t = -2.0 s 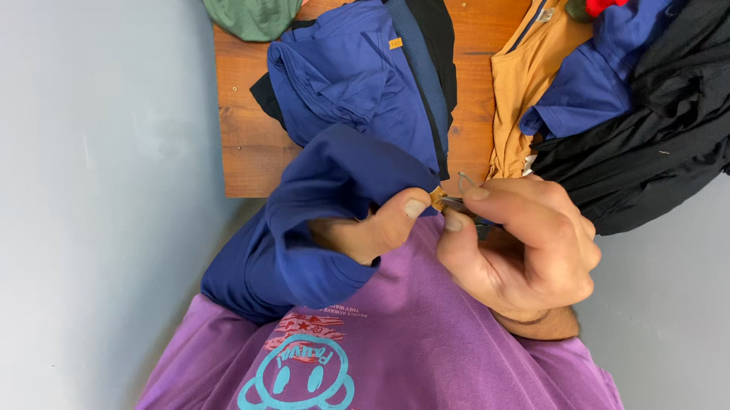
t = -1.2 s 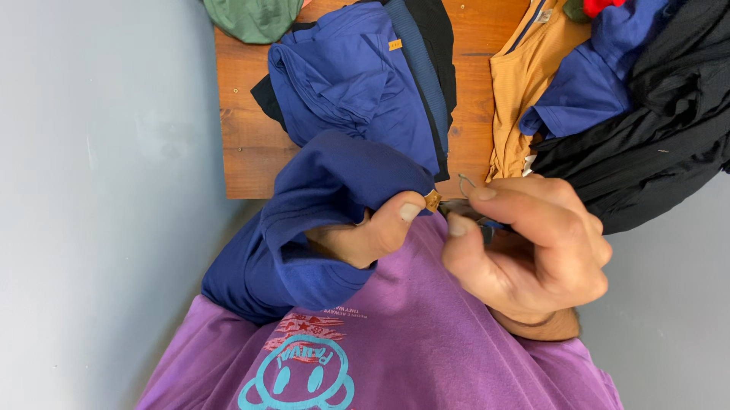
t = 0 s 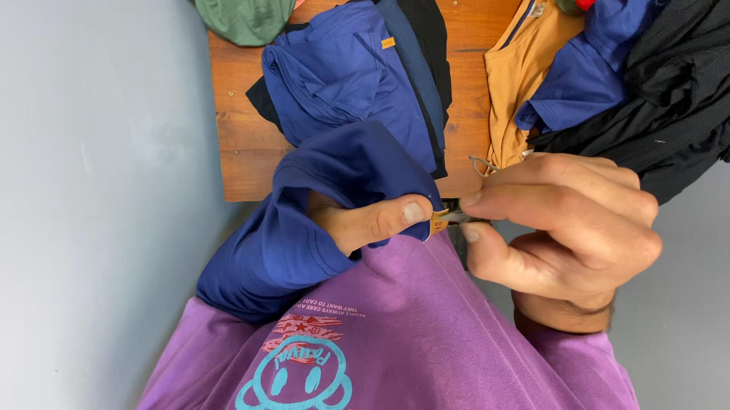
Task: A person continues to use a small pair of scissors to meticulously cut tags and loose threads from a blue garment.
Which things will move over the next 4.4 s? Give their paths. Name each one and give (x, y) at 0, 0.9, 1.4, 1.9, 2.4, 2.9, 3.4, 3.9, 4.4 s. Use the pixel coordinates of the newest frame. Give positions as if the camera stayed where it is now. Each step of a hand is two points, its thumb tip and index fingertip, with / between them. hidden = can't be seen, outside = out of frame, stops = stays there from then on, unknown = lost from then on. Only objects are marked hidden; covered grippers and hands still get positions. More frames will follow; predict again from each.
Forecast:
small blue-handled thread scissors: (470, 218) (475, 223) (463, 229) (458, 224) (480, 222) (461, 228) (514, 210) (494, 253) (523, 221)
left hand: (429, 203)/(417, 213) (425, 199)/(416, 211) (428, 216)/(410, 220) (427, 211)/(407, 218) (424, 209)/(405, 217) (426, 219)/(410, 224) (419, 204)/(409, 217) (424, 203)/(409, 213) (418, 192)/(402, 207)
right hand: (459, 221)/(476, 208) (458, 237)/(482, 208) (454, 253)/(466, 217) (453, 227)/(459, 217) (463, 235)/(486, 206) (448, 233)/(460, 219) (484, 225)/(518, 190) (446, 230)/(448, 212) (456, 191)/(458, 191)

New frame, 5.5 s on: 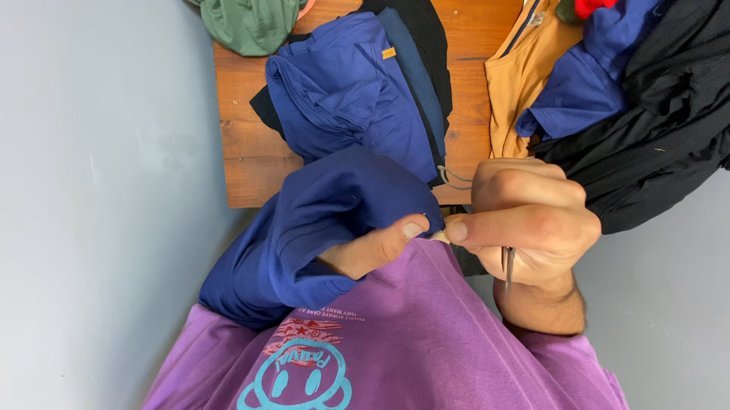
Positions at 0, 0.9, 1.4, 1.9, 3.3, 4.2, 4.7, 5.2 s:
navy blue garment: (306, 231) (320, 237) (327, 242) (328, 241) (324, 248) (326, 243) stops
small blue-handled thread scissors: (508, 255) (503, 271) (506, 239) (485, 237) (452, 235) (448, 226) (445, 226) (489, 209)
left hand: (419, 221)/(406, 229) (425, 242)/(409, 239) (429, 227)/(398, 243) (437, 248)/(425, 247) (415, 286)/(411, 263) (443, 254)/(409, 254) (446, 249)/(410, 249) (383, 228)/(382, 215)
right hand: (457, 239)/(457, 234) (458, 253)/(451, 247) (446, 225)/(457, 225) (452, 227)/(457, 232) (466, 250)/(443, 227) (466, 234)/(432, 227) (468, 236)/(425, 230) (446, 208)/(448, 196)

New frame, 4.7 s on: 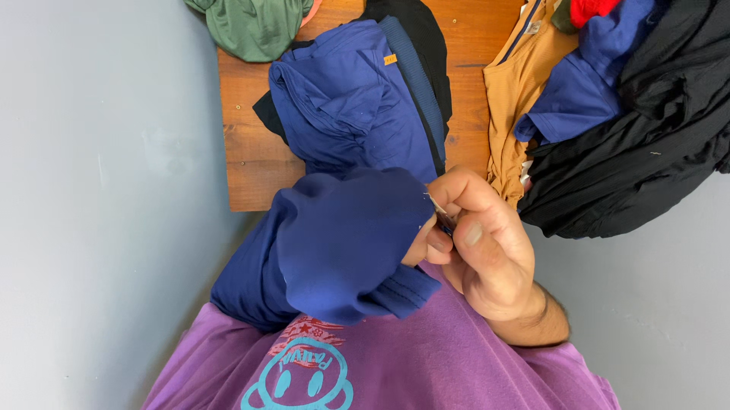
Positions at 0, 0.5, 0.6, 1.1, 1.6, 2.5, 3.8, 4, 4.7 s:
navy blue garment: (327, 243) (325, 240) (325, 239) (319, 237) (320, 226) (321, 222) (325, 222) (323, 227) (321, 233)
small blue-handled thread scissors: (447, 223) (489, 207) (493, 213) (492, 211) (489, 216) (463, 229) (448, 276) (443, 289) (472, 239)
left hand: (447, 249)/(411, 249) (384, 230)/(383, 217) (367, 220)/(371, 212) (432, 226)/(444, 209) (412, 194)/(390, 193) (422, 208)/(421, 207) (415, 216)/(424, 230) (419, 227)/(426, 240) (408, 237)/(429, 238)
right hand: (470, 231)/(427, 227) (447, 207)/(449, 195) (452, 202)/(451, 198) (451, 212)/(452, 209) (422, 216)/(448, 184) (401, 218)/(425, 202) (405, 237)/(420, 236) (394, 270)/(416, 253) (459, 263)/(444, 240)

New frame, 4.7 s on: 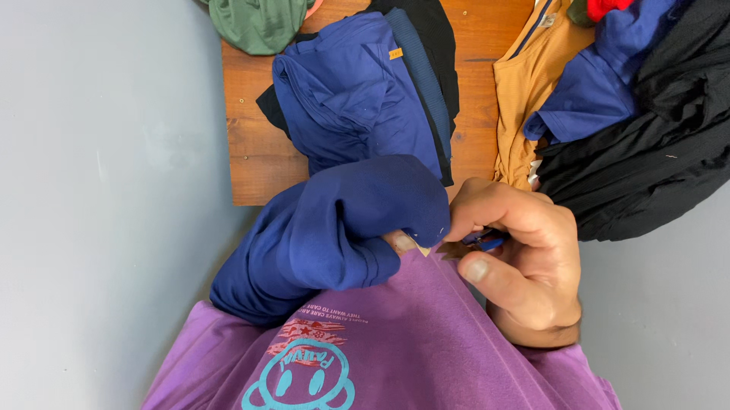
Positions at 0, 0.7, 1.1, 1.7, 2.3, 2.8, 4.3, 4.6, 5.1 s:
left hand: (412, 239)/(434, 240) (409, 257)/(443, 228) (405, 257)/(442, 226) (408, 259)/(446, 225) (407, 259)/(439, 222) stops
right hand: (465, 267)/(450, 242) (456, 260)/(462, 248) (452, 255)/(460, 247) (454, 254)/(461, 240) (451, 249)/(460, 242) (451, 250)/(462, 240) (449, 250)/(462, 238) (450, 247)/(462, 239) (453, 253)/(461, 239)

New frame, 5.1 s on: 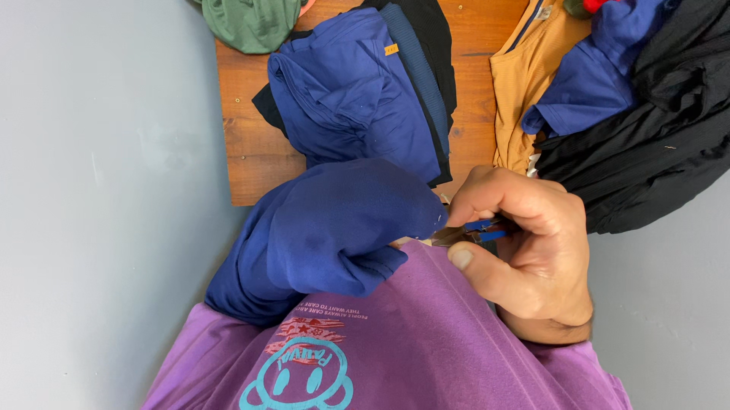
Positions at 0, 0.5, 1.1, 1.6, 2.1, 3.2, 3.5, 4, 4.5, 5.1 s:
navy blue garment: (319, 233) (319, 233) (320, 234) (320, 234) (317, 231) (309, 229) (309, 229) (316, 237) (324, 248) (329, 252)
small blue-handled thread scissors: (473, 232) (471, 231) (470, 231) (472, 230) (498, 231) (464, 277) (463, 275) (508, 235) (488, 237) (488, 239)
left hand: (402, 257)/(432, 214) (402, 257)/(429, 214) (404, 258)/(429, 215) (405, 254)/(431, 213) (397, 250)/(429, 220) (408, 215)/(416, 224) (406, 213)/(418, 223) (410, 247)/(409, 251) (411, 241)/(410, 232) (454, 257)/(442, 247)
right hand: (448, 249)/(457, 235) (444, 245)/(456, 236) (445, 247)/(455, 236) (443, 245)/(457, 234) (434, 267)/(470, 231) (452, 230)/(444, 235) (445, 226)/(439, 234) (500, 259)/(472, 226) (480, 264)/(454, 255) (476, 262)/(454, 269)

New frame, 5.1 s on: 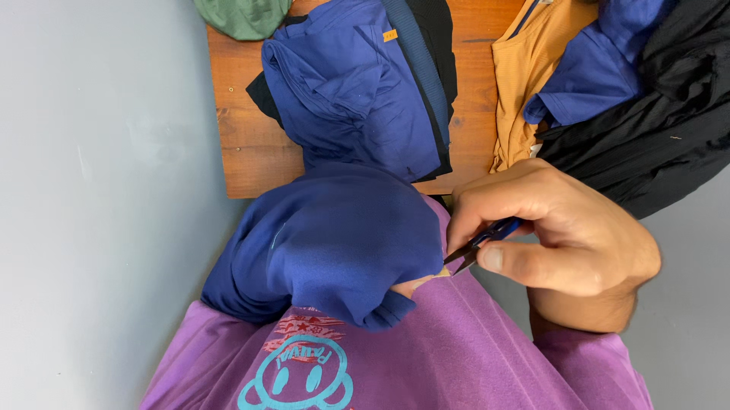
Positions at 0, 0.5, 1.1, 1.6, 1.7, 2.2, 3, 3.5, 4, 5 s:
navy blue garment: (326, 245) (327, 246) (327, 247) (321, 239) (310, 232) (310, 223) (355, 202) (290, 178) (326, 166) (327, 169)
small blue-handled thread scissors: (489, 236) (487, 239) (490, 243) (517, 243) (528, 230) (524, 228) (559, 198) (545, 177) (569, 150) (575, 136)
left hand: (453, 250)/(441, 240) (459, 267)/(456, 261) (445, 261)/(445, 257) (425, 259)/(451, 269) (421, 224)/(446, 229) (411, 192)/(422, 194) (483, 156)/(432, 204) (397, 161)/(413, 141) (441, 112)/(434, 151) (425, 127)/(419, 128)
right hand: (477, 259)/(454, 266) (466, 263)/(456, 269) (461, 268)/(450, 266) (469, 291)/(478, 255) (443, 252)/(476, 223) (475, 186)/(476, 193) (499, 157)/(504, 169) (475, 153)/(488, 137) (486, 128)/(503, 126) (528, 111)/(533, 111)

